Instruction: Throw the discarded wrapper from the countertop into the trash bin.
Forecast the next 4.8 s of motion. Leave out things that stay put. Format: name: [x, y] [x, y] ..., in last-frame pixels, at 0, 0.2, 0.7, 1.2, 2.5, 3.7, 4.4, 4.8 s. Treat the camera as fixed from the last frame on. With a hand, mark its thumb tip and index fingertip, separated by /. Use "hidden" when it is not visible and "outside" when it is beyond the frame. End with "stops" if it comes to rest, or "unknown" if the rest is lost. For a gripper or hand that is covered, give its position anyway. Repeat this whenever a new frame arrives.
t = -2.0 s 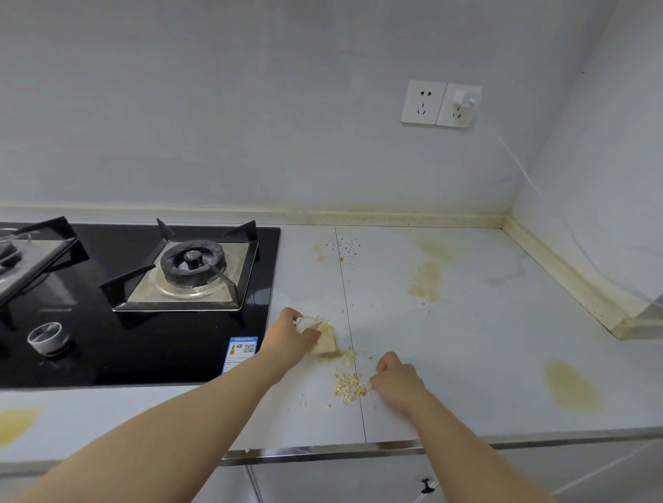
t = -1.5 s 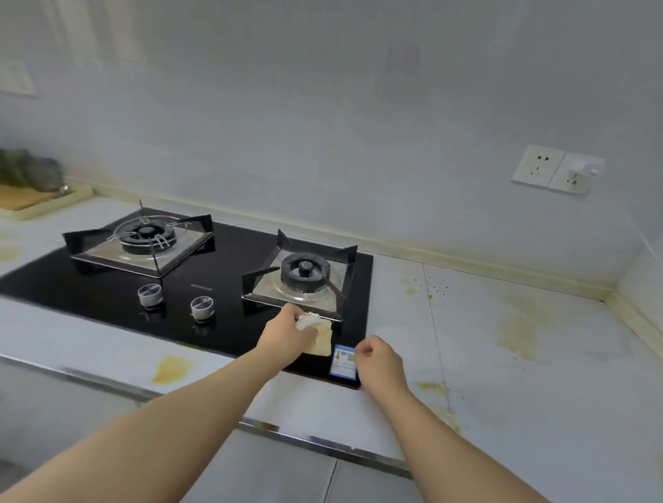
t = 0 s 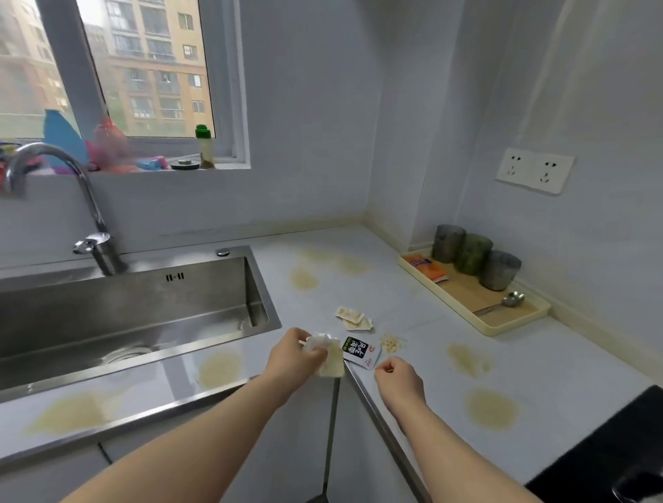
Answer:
yellowish plastic wrapper: [327, 356] [337, 347] [358, 355] [356, 356] [311, 325] [307, 324] [299, 305] [219, 300]
white packet with black label and barcode: [360, 351] [360, 351] [360, 351] [370, 352] [307, 340] [307, 336] [296, 321] [215, 319]
small stained white sachets: [353, 318] [353, 318] [353, 318] [353, 318] [353, 318] [310, 323] [302, 302] [225, 296]
left hand: [322, 349]/[313, 341] [334, 340]/[327, 336] [354, 342]/[346, 334] [355, 346]/[344, 327] [306, 319]/[298, 327] [311, 315]/[305, 326] [297, 299]/[296, 299] [218, 297]/[220, 295]
right hand: [385, 369]/[375, 372] [391, 352]/[386, 357] [387, 357]/[386, 355] [385, 357]/[387, 355] [372, 318]/[370, 307] [324, 331]/[310, 332] [314, 301]/[317, 294] [238, 299]/[236, 288]

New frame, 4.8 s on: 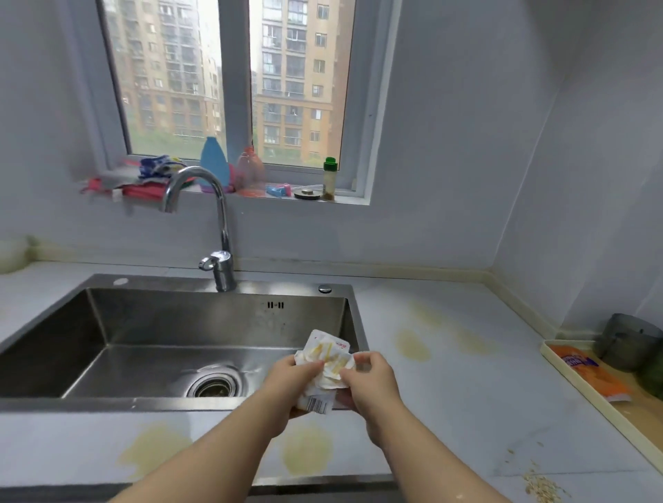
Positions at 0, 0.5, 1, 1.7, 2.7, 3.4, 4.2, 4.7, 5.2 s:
yellowish plastic wrapper: [324, 368] [59, 414] outside outside outside outside outside outside outside
white packet with black label and barcode: [318, 399] outside outside outside outside outside outside outside outside
small stained white sachets: [328, 360] outside outside outside outside outside hidden hidden hidden
left hand: [323, 364]/[324, 361] outside outside outside outside outside outside outside outside
right hand: [345, 374]/[346, 360] [7, 441]/[5, 423] outside outside outside outside outside outside outside

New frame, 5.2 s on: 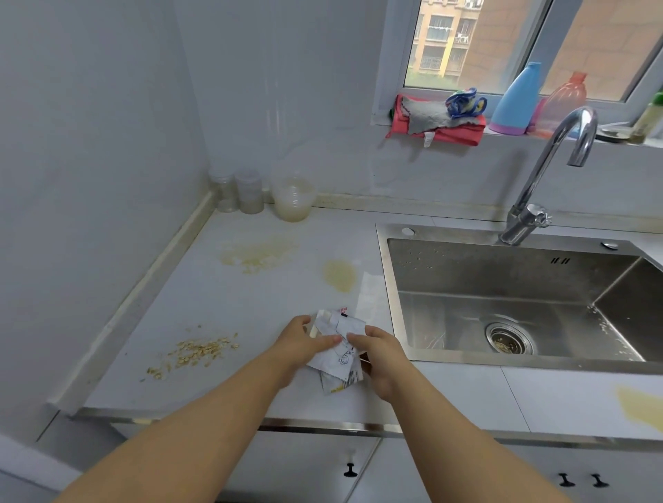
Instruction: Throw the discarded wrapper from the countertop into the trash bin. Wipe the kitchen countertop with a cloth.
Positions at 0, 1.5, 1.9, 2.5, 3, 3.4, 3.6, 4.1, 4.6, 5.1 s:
yellowish plastic wrapper: [337, 345] outside outside outside stops
white packet with black label and barcode: [340, 381] outside hidden hidden hidden hidden hidden hidden hidden hidden
white wrapper with small print: [337, 344] outside outside outside stops
left hand: [341, 338]/[321, 322] outside outside outside outside outside [461, 438]/[477, 449] [497, 251]/[510, 251] [469, 136]/[471, 138] [470, 104]/[450, 94]
right hand: [346, 340]/[341, 330] outside outside outside outside outside [516, 486]/[505, 481] [555, 289]/[556, 289] [512, 163]/[514, 161] [478, 144]/[477, 142]

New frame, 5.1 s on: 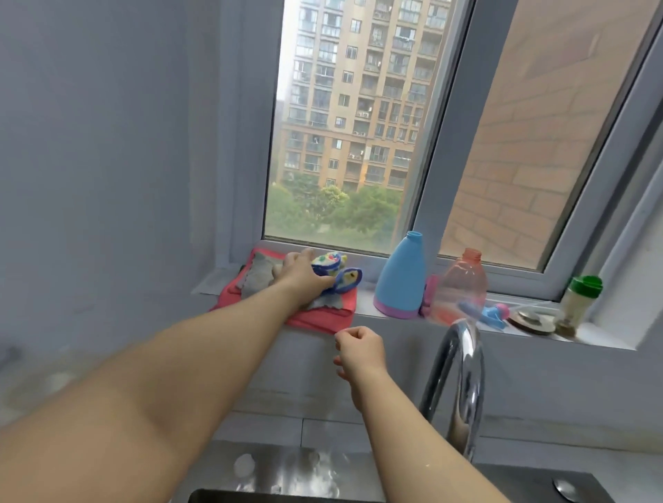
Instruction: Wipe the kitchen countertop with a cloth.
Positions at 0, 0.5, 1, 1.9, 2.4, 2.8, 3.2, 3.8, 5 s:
polka-dot cloth with blue trim: [334, 272] [255, 298] outside hidden hidden hidden hidden hidden hidden
left hand: [333, 276]/[315, 257] [242, 258]/[248, 259] outside unknown
right hand: [340, 339]/[334, 340] [307, 322]/[303, 331] outside unknown

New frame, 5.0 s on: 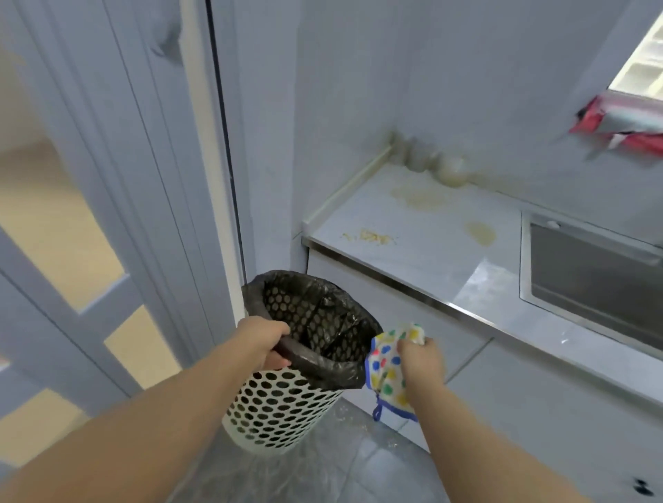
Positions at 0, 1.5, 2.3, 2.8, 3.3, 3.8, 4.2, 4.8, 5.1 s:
polka-dot cloth with blue trim: [393, 370] [436, 253] [332, 246] [352, 251] [360, 217] [319, 281] [360, 256] [381, 291] [385, 337]
perforated trash bin with black liner: [298, 363] [335, 322] [335, 308] [330, 322] [331, 314] [332, 308] [335, 323] [343, 350] [339, 379]
left hand: [292, 333]/[278, 335] [327, 291]/[311, 300] [321, 290]/[309, 299] [315, 295]/[297, 308] [307, 291]/[296, 307] [319, 293]/[311, 306] [330, 301]/[324, 307] [343, 312]/[328, 326] [347, 338]/[334, 345]
right hand: [405, 341]/[408, 343] [417, 248]/[427, 240] [338, 232]/[331, 238] [367, 225]/[356, 230] [353, 234]/[358, 211] [322, 273]/[315, 272] [368, 268]/[359, 253] [401, 300]/[384, 286] [416, 324]/[402, 300]

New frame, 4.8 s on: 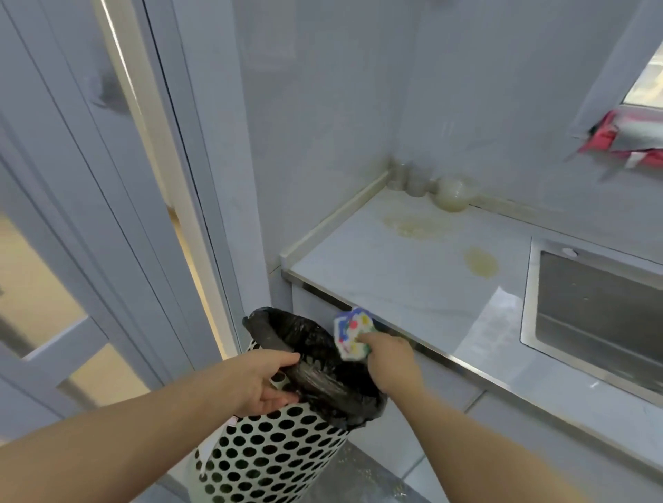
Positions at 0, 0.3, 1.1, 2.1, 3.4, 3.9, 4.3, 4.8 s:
polka-dot cloth with blue trim: [353, 334] [348, 390] outside hidden hidden hidden hidden hidden
perforated trash bin with black liner: [288, 410] [277, 438] outside hidden outside outside hidden hidden
left hand: [303, 360]/[290, 374] [298, 394]/[286, 400] outside unknown
right hand: [372, 345]/[358, 328] [382, 378]/[370, 347] outside unknown

